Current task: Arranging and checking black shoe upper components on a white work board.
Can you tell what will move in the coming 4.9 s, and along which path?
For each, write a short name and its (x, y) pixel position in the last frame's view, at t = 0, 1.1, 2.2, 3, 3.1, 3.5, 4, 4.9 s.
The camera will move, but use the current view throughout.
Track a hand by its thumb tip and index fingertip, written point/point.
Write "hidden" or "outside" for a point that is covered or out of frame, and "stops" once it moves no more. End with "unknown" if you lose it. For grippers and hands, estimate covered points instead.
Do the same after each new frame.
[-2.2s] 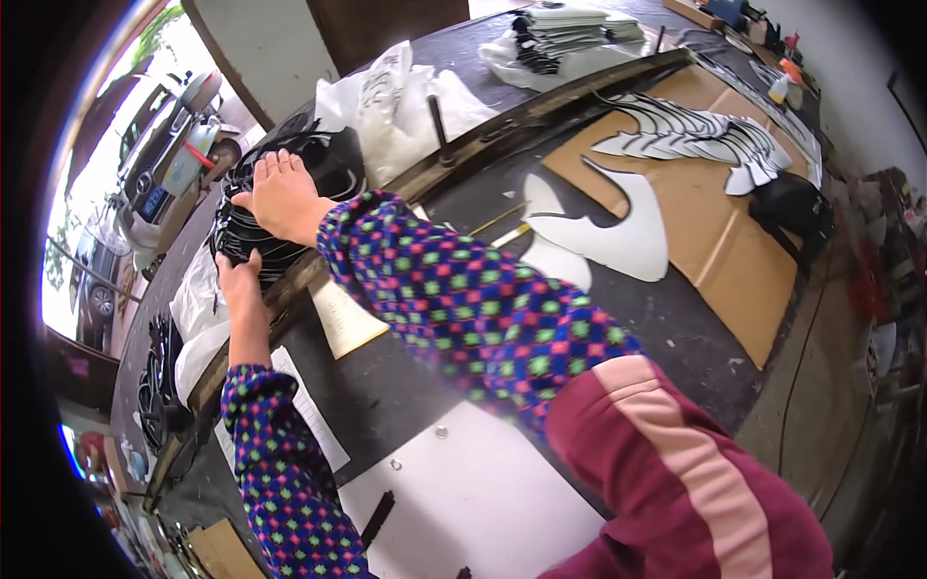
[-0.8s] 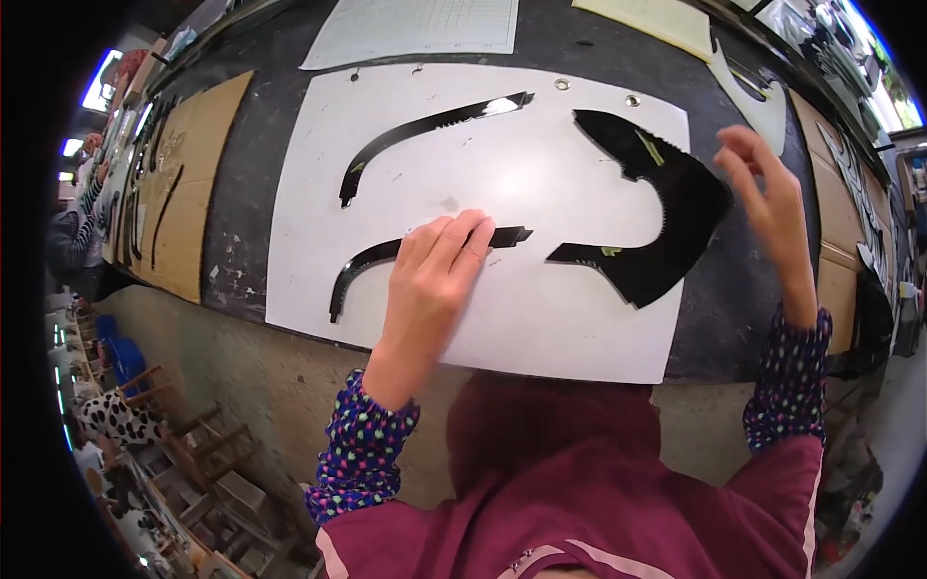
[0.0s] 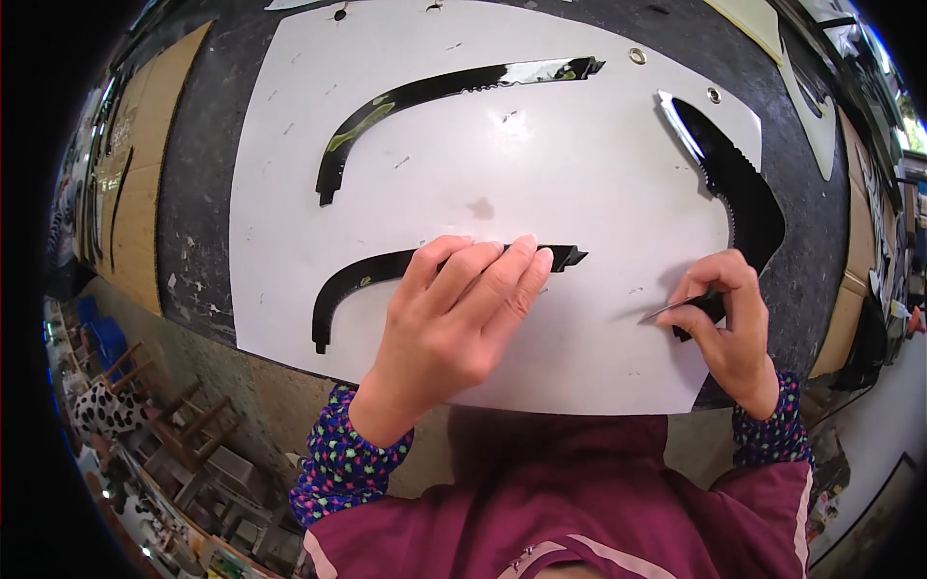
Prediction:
curved glossy black strip: (403, 263) (410, 265) hidden (407, 264) (408, 264) (408, 265) (406, 264) (362, 267)
U-shaped black shoe panel with white backing: (750, 203) (719, 174) (722, 173) (718, 176) (720, 177) (721, 176) (719, 180) (734, 187)
right hand: (654, 318)/(687, 281) (612, 249)/(626, 243) (623, 252)/(636, 244) (613, 250)/(626, 245) (611, 250)/(625, 242) (609, 248)/(625, 246) (606, 249)/(625, 246) (634, 233)/(620, 188)

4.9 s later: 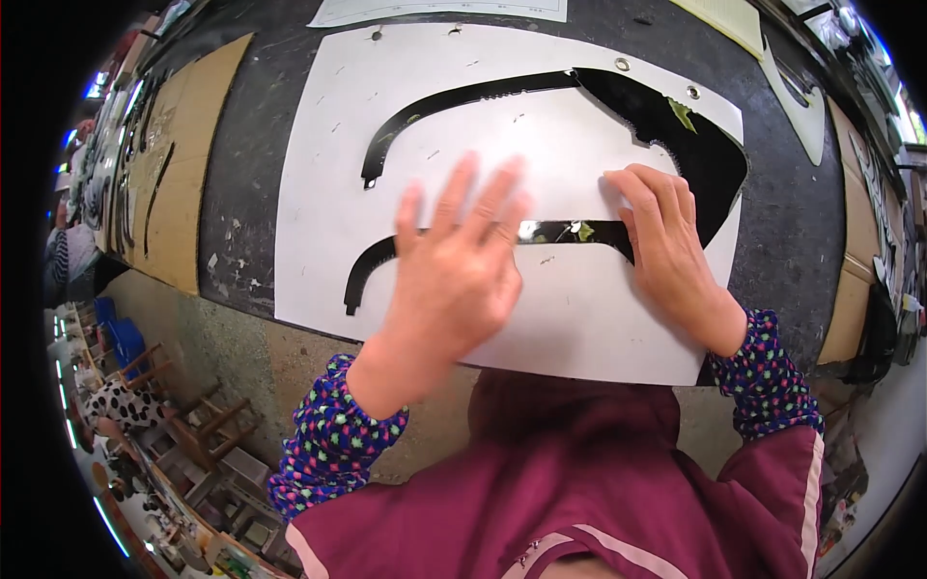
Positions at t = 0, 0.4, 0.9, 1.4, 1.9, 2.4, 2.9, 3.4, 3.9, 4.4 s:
curved glossy black strip: (394, 245) (401, 239) (461, 226) (708, 35) outside hidden hidden hidden hidden hidden
curved glossy black strip: (449, 98) (449, 98) (449, 98) (459, 112) (443, 139) (442, 122) (415, 113) (400, 113) (405, 118) (451, 94)
U-shaped black shoe panel with white backing: (713, 166) (712, 170) (682, 228) hidden outside outside hidden hidden hidden hidden
bunch of white-backed shoe panels: hidden hidden hidden hidden (869, 264) (869, 264) (869, 264) (870, 273) (872, 262) (827, 241)
left hand: (494, 250)/(518, 209) (467, 242)/(455, 208) (435, 235)/(422, 210) (426, 123)/(413, 92) (434, 148)/(430, 128) (432, 133)/(424, 122) (400, 134)/(401, 123) (381, 139)/(380, 128) (386, 140)/(389, 125) (430, 110)/(435, 92)
right hand: (631, 216)/(613, 174) (515, 155)/(492, 93) (648, 112)/(669, 70) unknown

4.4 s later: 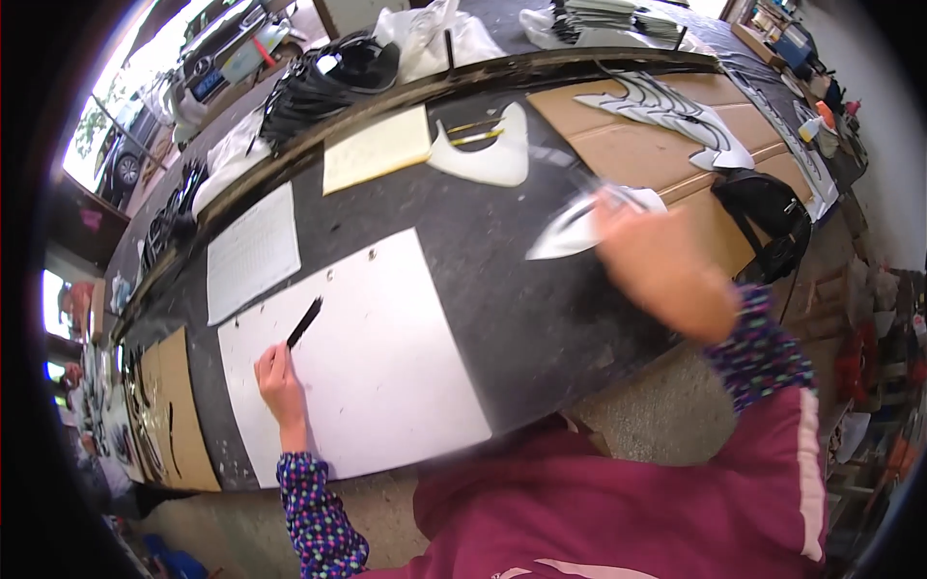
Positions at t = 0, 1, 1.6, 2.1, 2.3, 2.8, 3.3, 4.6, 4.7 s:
curved glossy black strip: (300, 330) (338, 405) (324, 417) (329, 426) (329, 426) (327, 429) (329, 429) (320, 428) (320, 429)
bunch of white-backed shoe panels: (594, 220) (505, 266) stops
U-shaped black shoe panel with white backing: hidden (657, 217) (387, 286) (373, 290) (375, 289) stops
left hand: (285, 354)/(281, 342) (323, 434)/(320, 417) (348, 409)/(345, 390) (350, 413)/(349, 388) (351, 412)/(349, 389) (352, 411)/(353, 392) (353, 410)/(353, 393) (352, 416)/(349, 388) (352, 416)/(348, 387)
right hand: (615, 234)/(611, 206) (641, 180)/(640, 163) (390, 343)/(391, 329) (380, 359)/(384, 353) stops

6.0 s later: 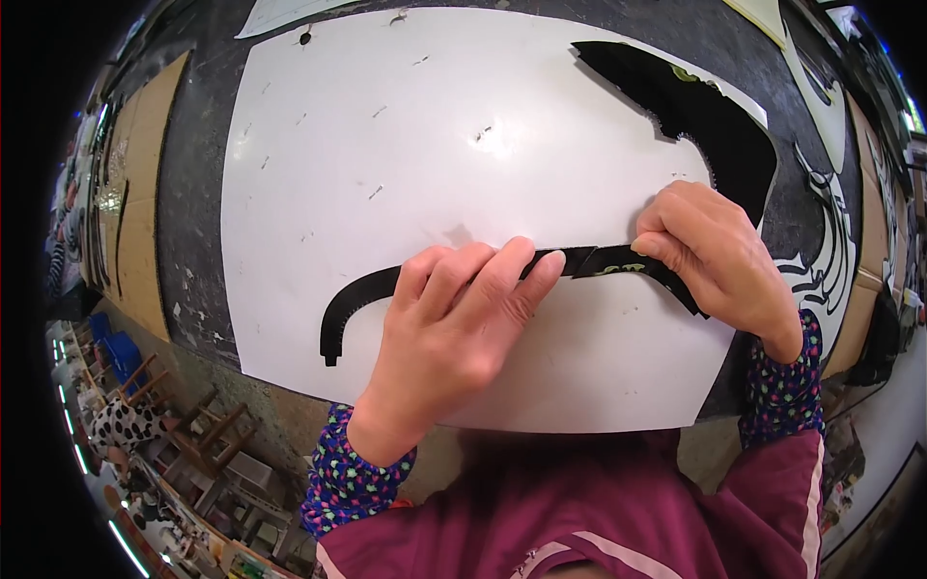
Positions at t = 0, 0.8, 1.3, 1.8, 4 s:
curved glossy black strip: (400, 278) (399, 279) (396, 281) (424, 276) outside
U-shaped black shoe panel with white backing: (739, 152) (740, 154) (746, 158) (744, 157) outside
left hand: (491, 294)/(548, 255) (503, 297)/(542, 257) (491, 299)/(552, 252) (529, 283)/(562, 238) (411, 231)/(423, 189)

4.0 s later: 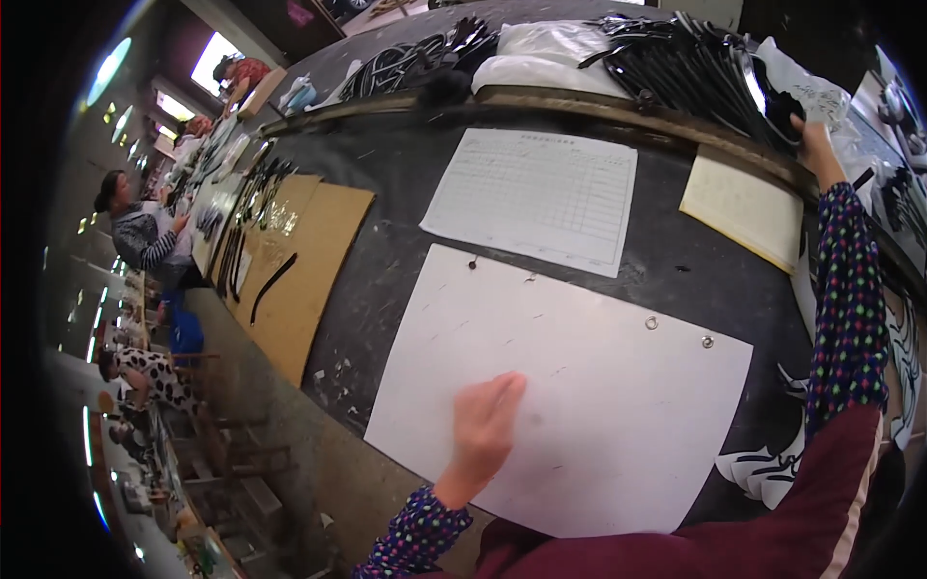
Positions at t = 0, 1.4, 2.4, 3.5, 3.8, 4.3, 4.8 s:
curved glossy black strip: (269, 284) (321, 288) (501, 414) stops
U-shaped black shoe panel with white backing: hidden (906, 406) (710, 391) stops
left hand: (506, 399)/(520, 380) (334, 278)/(338, 266) (554, 442)/(580, 423) (541, 447)/(582, 428) (541, 447)/(581, 427) (545, 445)/(596, 436) (549, 443)/(600, 433)
right hand: (793, 98)/(793, 97) (884, 451)/(893, 442) (647, 455)/(650, 441) (640, 445)/(647, 446) stops

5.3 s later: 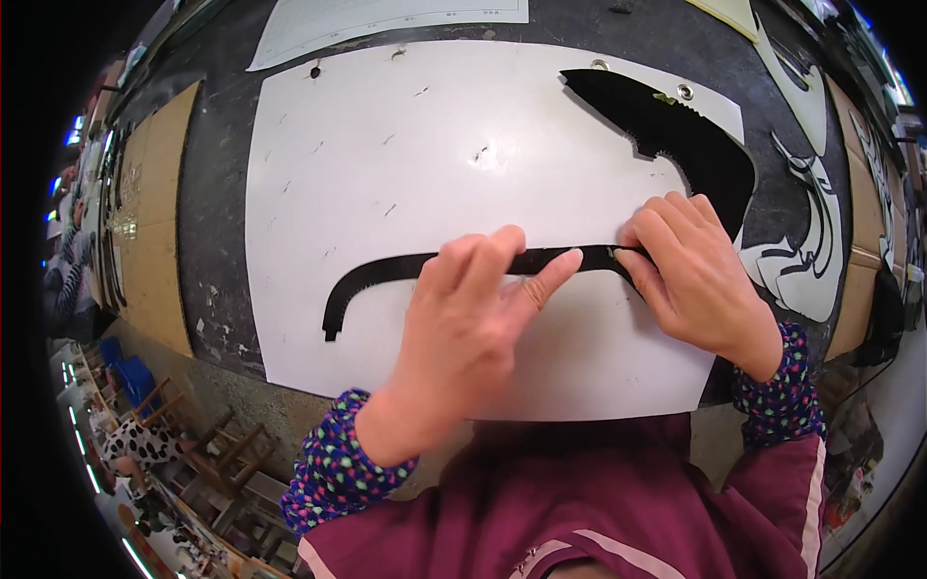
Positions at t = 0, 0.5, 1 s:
curved glossy black strip: (420, 265) (395, 248) (392, 256)
U-shaped black shoe panel with white backing: (720, 166) (728, 190) (728, 190)
left hand: (503, 298)/(563, 256) (457, 296)/(493, 252) (424, 275)/(433, 257)
right hand: (627, 259)/(635, 247) (573, 196)/(553, 145) (488, 173)/(468, 106)

